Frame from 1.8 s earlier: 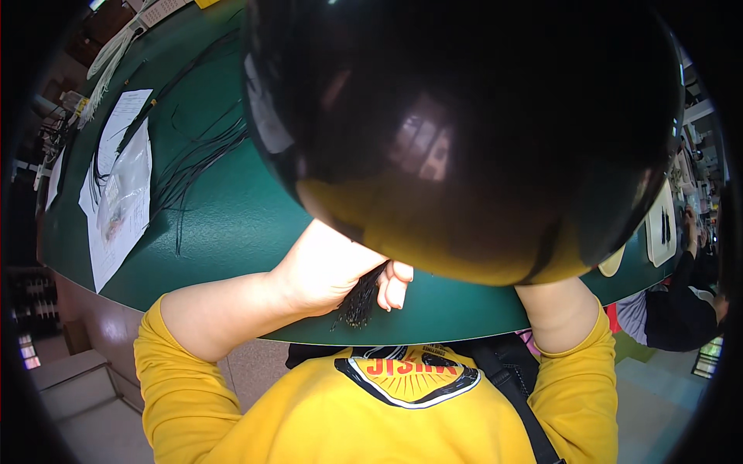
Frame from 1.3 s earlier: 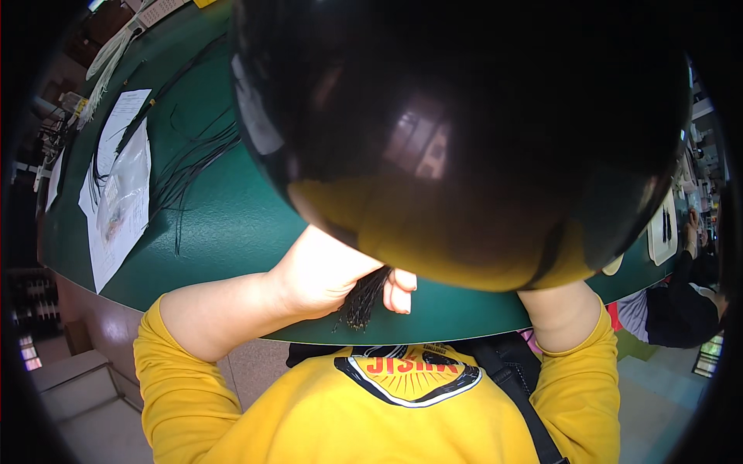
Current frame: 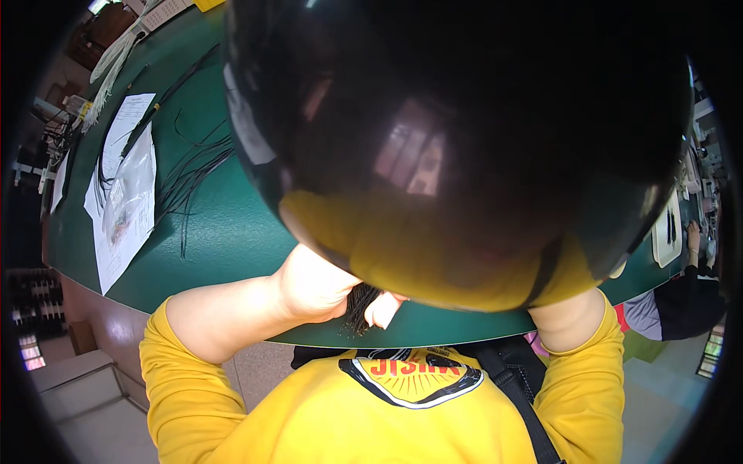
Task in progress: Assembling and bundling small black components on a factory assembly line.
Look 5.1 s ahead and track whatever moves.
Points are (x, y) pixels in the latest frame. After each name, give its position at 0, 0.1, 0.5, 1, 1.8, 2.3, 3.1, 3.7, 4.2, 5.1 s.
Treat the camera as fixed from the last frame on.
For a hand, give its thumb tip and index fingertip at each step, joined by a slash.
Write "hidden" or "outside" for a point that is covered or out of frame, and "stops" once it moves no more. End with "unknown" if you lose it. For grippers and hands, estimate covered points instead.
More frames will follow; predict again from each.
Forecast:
bundle of short black wires: (361, 302) (360, 301) (359, 304) (357, 292) (357, 295) (356, 291) (364, 303) (366, 299) (363, 287) (363, 282)
left hand: (387, 258)/(407, 269) (385, 264)/(403, 277) (385, 266)/(396, 281) (384, 259)/(399, 275) (395, 244)/(394, 273) (383, 241)/(394, 262) (396, 258)/(407, 269) (386, 252)/(412, 266) (382, 240)/(405, 266) (388, 237)/(408, 254)
right hand: (436, 234)/(424, 190) (434, 232)/(424, 193) (433, 243)/(427, 206) (450, 207)/(452, 203) (440, 208)/(437, 204) (425, 221)/(414, 195) (421, 234)/(408, 224) (417, 232)/(402, 218) (433, 220)/(419, 206) (437, 225)/(425, 200)

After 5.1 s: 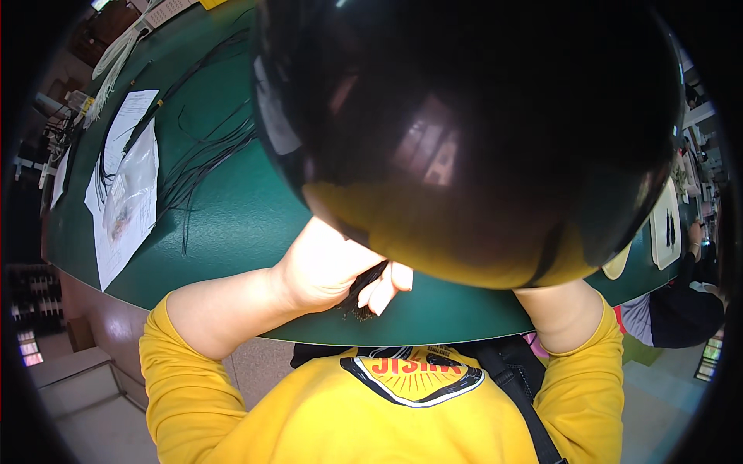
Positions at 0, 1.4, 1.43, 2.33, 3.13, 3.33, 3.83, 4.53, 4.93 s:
bundle of short black wires: (366, 280) (355, 305) (354, 305) (347, 238) (368, 291) stops
left hand: (391, 236)/(410, 253) (390, 240)/(405, 254) (391, 242)/(407, 255) (402, 240)/(419, 255) (401, 247)/(417, 255) (397, 243)/(415, 251) (394, 242)/(416, 247) (397, 240)/(419, 251) (407, 238)/(433, 250)
right hand: (439, 225)/(427, 200) (429, 232)/(422, 214) (429, 230)/(421, 214) (438, 222)/(431, 213) (427, 228)/(414, 202) (433, 223)/(422, 204) (441, 225)/(430, 211) (432, 233)/(417, 210) (429, 222)/(415, 208)

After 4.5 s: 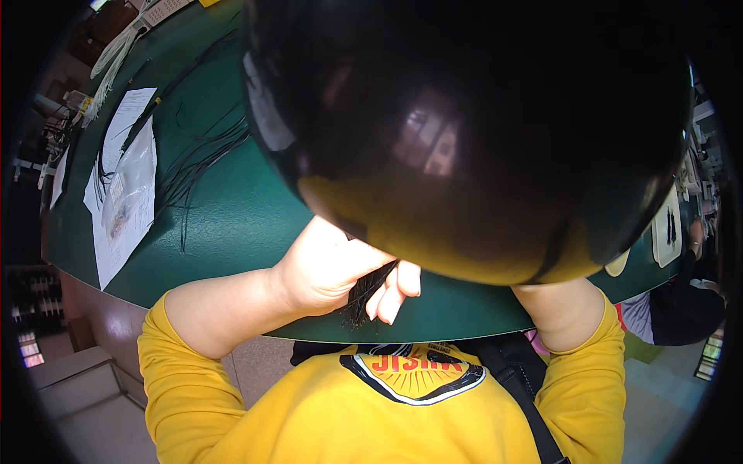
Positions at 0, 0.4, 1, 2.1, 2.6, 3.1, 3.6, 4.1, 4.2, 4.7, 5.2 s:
bundle of short black wires: (367, 285) (367, 291) (369, 309) (365, 286) (365, 284) (350, 255) (362, 243) (362, 283) (364, 283) (352, 238) (352, 239)
left hand: (395, 236)/(417, 247) (405, 234)/(432, 246) (409, 241)/(416, 266) (390, 229)/(414, 247) (394, 232)/(414, 254) (403, 248)/(419, 233) (417, 243)/(420, 255) (395, 229)/(402, 251) (394, 228)/(405, 247) (402, 238)/(413, 250) (409, 243)/(422, 243)
right hand: (431, 228)/(415, 205) (427, 217)/(413, 203) (424, 214)/(416, 198) (435, 204)/(427, 200) (427, 219)/(415, 198) (501, 173)/(485, 148) (420, 215)/(423, 230) (434, 196)/(432, 211) (437, 188)/(436, 209) (432, 205)/(436, 222) (427, 207)/(429, 227)

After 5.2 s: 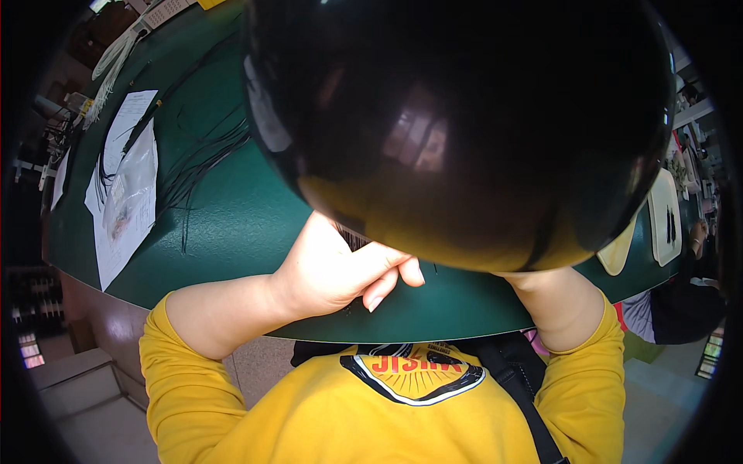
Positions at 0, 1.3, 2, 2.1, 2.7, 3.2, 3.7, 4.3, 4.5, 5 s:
bundle of short black wires: (353, 239) (363, 288) (374, 286) (376, 286) (359, 250) (364, 276) (368, 288) (374, 289) (374, 288) (339, 233)
left hand: (409, 243)/(422, 243) (399, 239)/(415, 257) (395, 231)/(422, 251) (396, 229)/(425, 244) (410, 248)/(430, 265) (396, 229)/(401, 270) (395, 219)/(418, 246) (389, 224)/(417, 256) (388, 219)/(418, 251) (389, 234)/(406, 244)
right hand: (427, 208)/(429, 227) (416, 219)/(405, 211) (417, 215)/(399, 215) (419, 215)/(401, 219) (419, 205)/(417, 226) (420, 213)/(414, 207) (418, 214)/(405, 207) (429, 216)/(413, 214) (427, 214)/(412, 215) (533, 142)/(506, 178)

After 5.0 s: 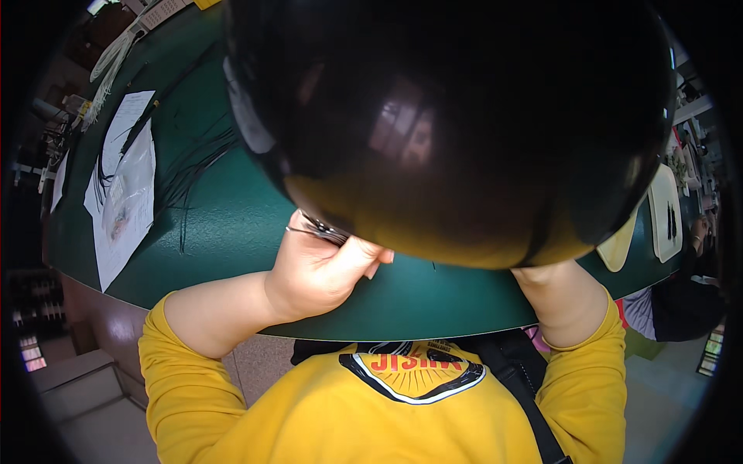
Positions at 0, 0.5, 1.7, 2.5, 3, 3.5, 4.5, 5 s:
bundle of short black wires: (327, 231) (346, 243) (354, 274) (359, 289) (360, 285) (361, 290) (362, 285) (351, 310)
left hand: (377, 228)/(394, 238) (398, 238)/(408, 250) (370, 208)/(394, 251) (390, 230)/(405, 259) (379, 224)/(409, 248) (380, 228)/(410, 251) (375, 219)/(407, 246) (396, 223)/(411, 260)
right hand: (514, 129)/(488, 167) (401, 207)/(416, 211) (409, 203)/(395, 201) (402, 213)/(393, 214) (402, 213)/(389, 209) (407, 214)/(397, 220) (421, 183)/(402, 196) (402, 220)/(408, 215)

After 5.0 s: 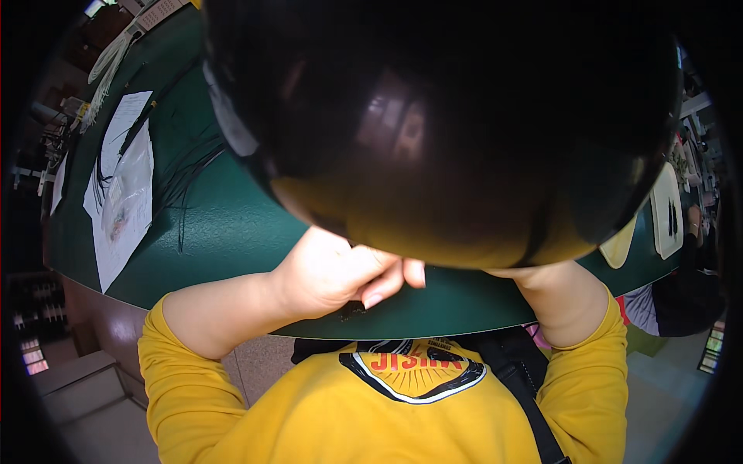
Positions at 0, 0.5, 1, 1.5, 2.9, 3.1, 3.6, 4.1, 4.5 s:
bundle of short black wires: (352, 309) (359, 264) (346, 294) (328, 231) (361, 270) (359, 265) (360, 272) (359, 283) (361, 283)
left hand: (397, 220)/(412, 257) (374, 204)/(398, 235) (373, 198)/(389, 254) (372, 196)/(398, 262) (382, 215)/(400, 246) (376, 207)/(401, 235) (386, 211)/(406, 234) (389, 217)/(408, 240) (388, 216)/(411, 242)
right hand: (404, 216)/(410, 212) (403, 196)/(414, 191) (409, 190)/(424, 190) (425, 175)/(429, 178) (415, 190)/(414, 187) (421, 178)/(424, 177) (404, 199)/(400, 196) (401, 203)/(397, 209) (436, 183)/(436, 225)

